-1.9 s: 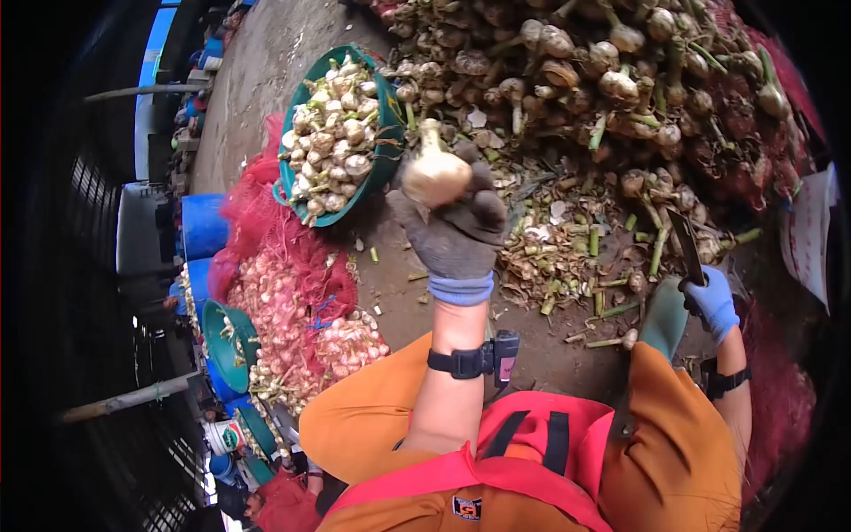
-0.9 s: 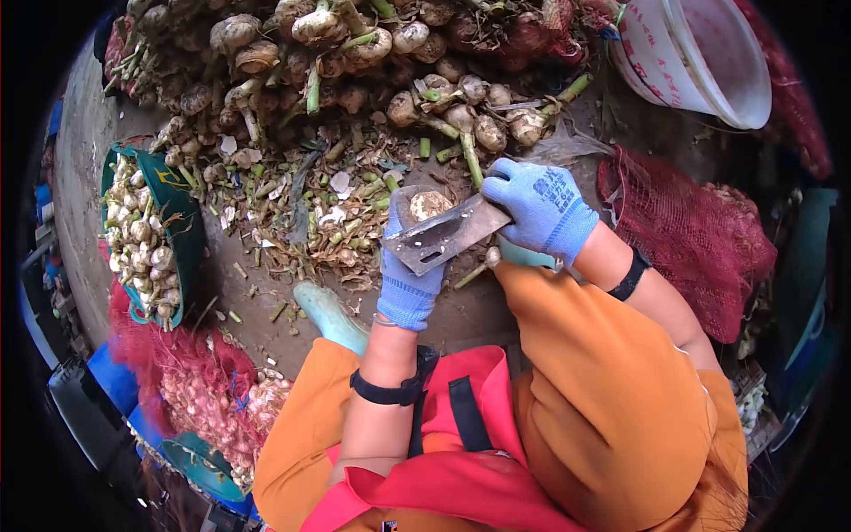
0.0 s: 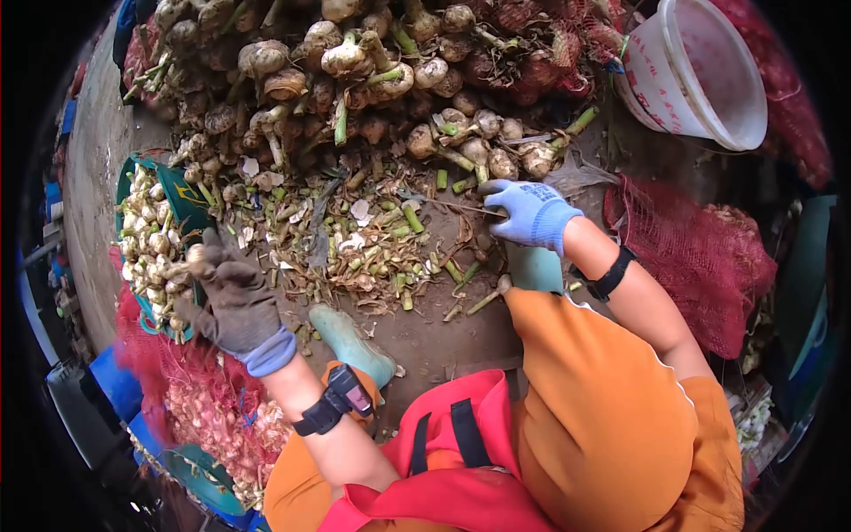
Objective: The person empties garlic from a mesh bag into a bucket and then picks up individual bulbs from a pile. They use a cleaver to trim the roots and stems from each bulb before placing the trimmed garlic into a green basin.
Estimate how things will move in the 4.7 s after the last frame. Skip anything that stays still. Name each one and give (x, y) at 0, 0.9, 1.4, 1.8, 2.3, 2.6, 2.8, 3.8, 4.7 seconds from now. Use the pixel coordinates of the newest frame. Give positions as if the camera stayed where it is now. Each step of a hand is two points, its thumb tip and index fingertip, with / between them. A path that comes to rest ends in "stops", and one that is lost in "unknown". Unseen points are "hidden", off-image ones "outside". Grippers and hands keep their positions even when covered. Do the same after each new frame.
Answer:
steel cleaver: (465, 207) (445, 254) (449, 196) (424, 207) (422, 202) (424, 241) (451, 236) (490, 151) (457, 213)
garlic bulb with green stem: (473, 152) (427, 236) (372, 265) hidden hidden hidden hidden hidden hidden
garlic bulb with green stem: (422, 141) (422, 141) (422, 141) (422, 141) (392, 188) (388, 210) (424, 218) (464, 241) hidden
dirty garlic bulb: (503, 164) (503, 164) (503, 164) (503, 164) (503, 164) (503, 164) (503, 164) hidden (427, 230)
left hand: (180, 301)/(196, 243) (469, 276)/(436, 231) (380, 250)/(365, 237) (271, 227)/(251, 208) (127, 282)/(142, 253) (404, 239)/(388, 211) (463, 265)/(412, 205) (495, 268)/(437, 195) (445, 248)/(425, 221)
right hand: (493, 226)/(488, 207) (487, 227)/(484, 213) (488, 212)/(483, 195) (444, 223)/(434, 207) (421, 239)/(408, 217) (444, 287)/(451, 275) (494, 231)/(492, 211) (485, 207)/(485, 213) (475, 264)/(479, 258)

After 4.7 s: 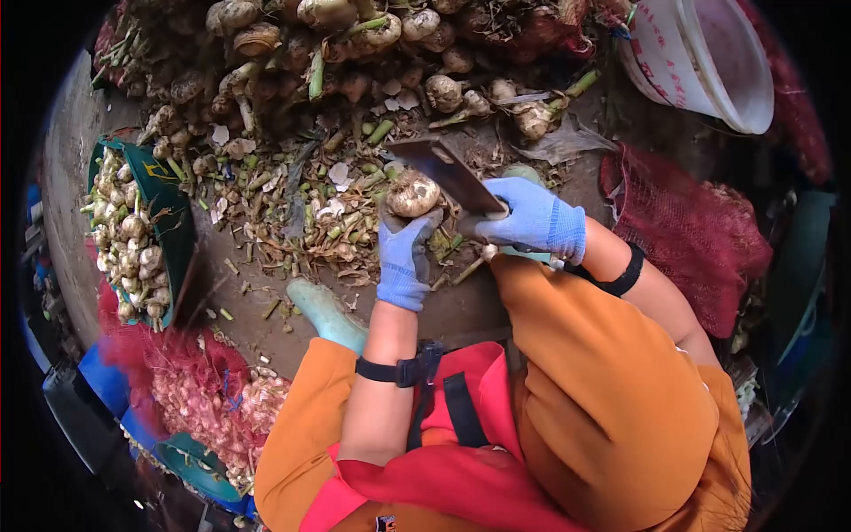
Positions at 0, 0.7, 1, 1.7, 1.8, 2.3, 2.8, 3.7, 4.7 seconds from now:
steel cleaver: (449, 174) (440, 172) (469, 112) (430, 171) (450, 108) (414, 265) (508, 124) (444, 256) (415, 152)
dirty garlic bulb: (412, 194) (415, 237) (439, 208) (419, 220) (411, 204) (405, 213) hidden hidden hidden
large garlic bulb with thick stalk: (533, 120) (533, 120) (533, 120) (533, 120) (533, 120) (533, 120) (535, 108) (429, 213) hidden
translucent plastic scrap: (569, 141) (569, 141) (569, 141) (569, 141) (569, 141) (569, 141) hidden hidden (262, 224)
left hand: (434, 213)/(411, 184) (442, 253)/(405, 211) (462, 233)/(402, 170) (391, 205)/(412, 193) (438, 231)/(397, 183) (442, 241)/(390, 193) (166, 280)/(197, 209) (457, 257)/(429, 202) (269, 217)/(288, 192)
right hand: (471, 231)/(473, 224) (484, 178)/(483, 165) (470, 179)/(461, 179) (448, 217)/(445, 203) (445, 180)/(442, 196) (478, 226)/(464, 203) (547, 138)/(545, 118) (503, 219)/(488, 192) (456, 160)/(454, 144)

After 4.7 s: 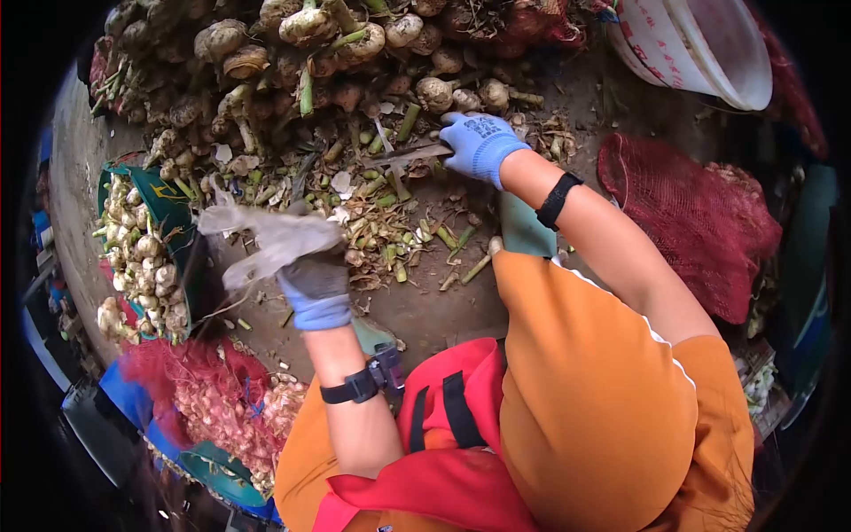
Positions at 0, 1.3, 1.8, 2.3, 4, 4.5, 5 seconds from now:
steel cleaver: (412, 156) (422, 259) (446, 152) (536, 105) (479, 150) (430, 213) (446, 127)
small garlic bulb: (465, 100) (413, 211) (413, 225) (395, 127) hidden hidden hidden
round garlic bulb: (433, 93) (433, 93) (433, 93) (433, 93) (445, 198) (416, 168) (417, 210)
translucent plastic scrap: (270, 237) (371, 202) (381, 215) (366, 116) hidden (411, 145) (454, 187)
left hand: (274, 231)/(291, 206) (437, 234)/(414, 197) (448, 241)/(418, 203) (411, 127)/(391, 114) (441, 179)/(429, 170) (445, 216)/(415, 163) (463, 234)/(429, 175)
right hand: (453, 161)/(450, 145) (478, 220)/(462, 196) (477, 177)/(483, 162) (522, 155)/(521, 160) (511, 162)/(504, 147) (489, 189)/(480, 159) (492, 153)/(488, 138)

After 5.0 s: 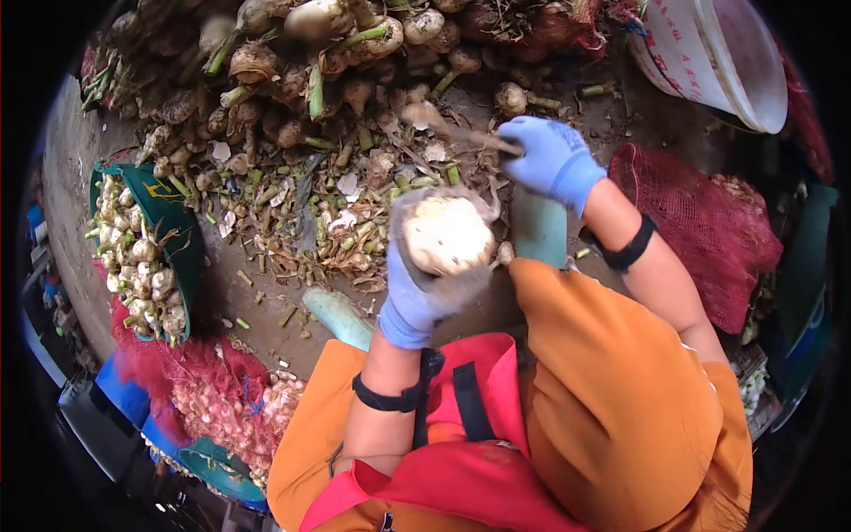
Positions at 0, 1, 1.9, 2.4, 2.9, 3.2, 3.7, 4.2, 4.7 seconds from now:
steel cleaver: (465, 133) (488, 235) (470, 173) (493, 150) (480, 162) (458, 160) (463, 200) (463, 253) (524, 104)
garlic bulb with brown stem: (511, 98) (511, 98) (511, 98) (511, 98) (511, 98) (482, 131) (416, 173) (442, 203) (484, 232)
tiny garlic bulb with thin stem: (505, 251) (461, 211) (274, 301) (274, 301) (280, 310) (117, 338) hidden hidden hidden
dirty garlic bulb: (380, 165) (380, 165) (462, 219) (358, 229) hidden hidden hidden hidden hidden
translucent plastic scrap: (476, 202) (460, 173) (406, 192) (375, 204) (408, 179) (429, 163) (468, 137) (475, 174) (524, 198)
left hand: (490, 258)/(456, 194) (486, 249)/(463, 200) (496, 241)/(466, 199) (351, 235)/(340, 218) (294, 308)/(272, 296) (118, 339)/(118, 321) (436, 208)/(418, 171) (495, 230)/(457, 171) (534, 258)/(487, 185)
right hand: (512, 164)/(508, 147) (540, 229)/(538, 209) (520, 186)/(519, 172) (530, 161)/(526, 146) (496, 174)/(486, 155) (489, 187)/(478, 165) (483, 252)/(474, 230) (526, 216)/(517, 193) (526, 160)/(528, 163)

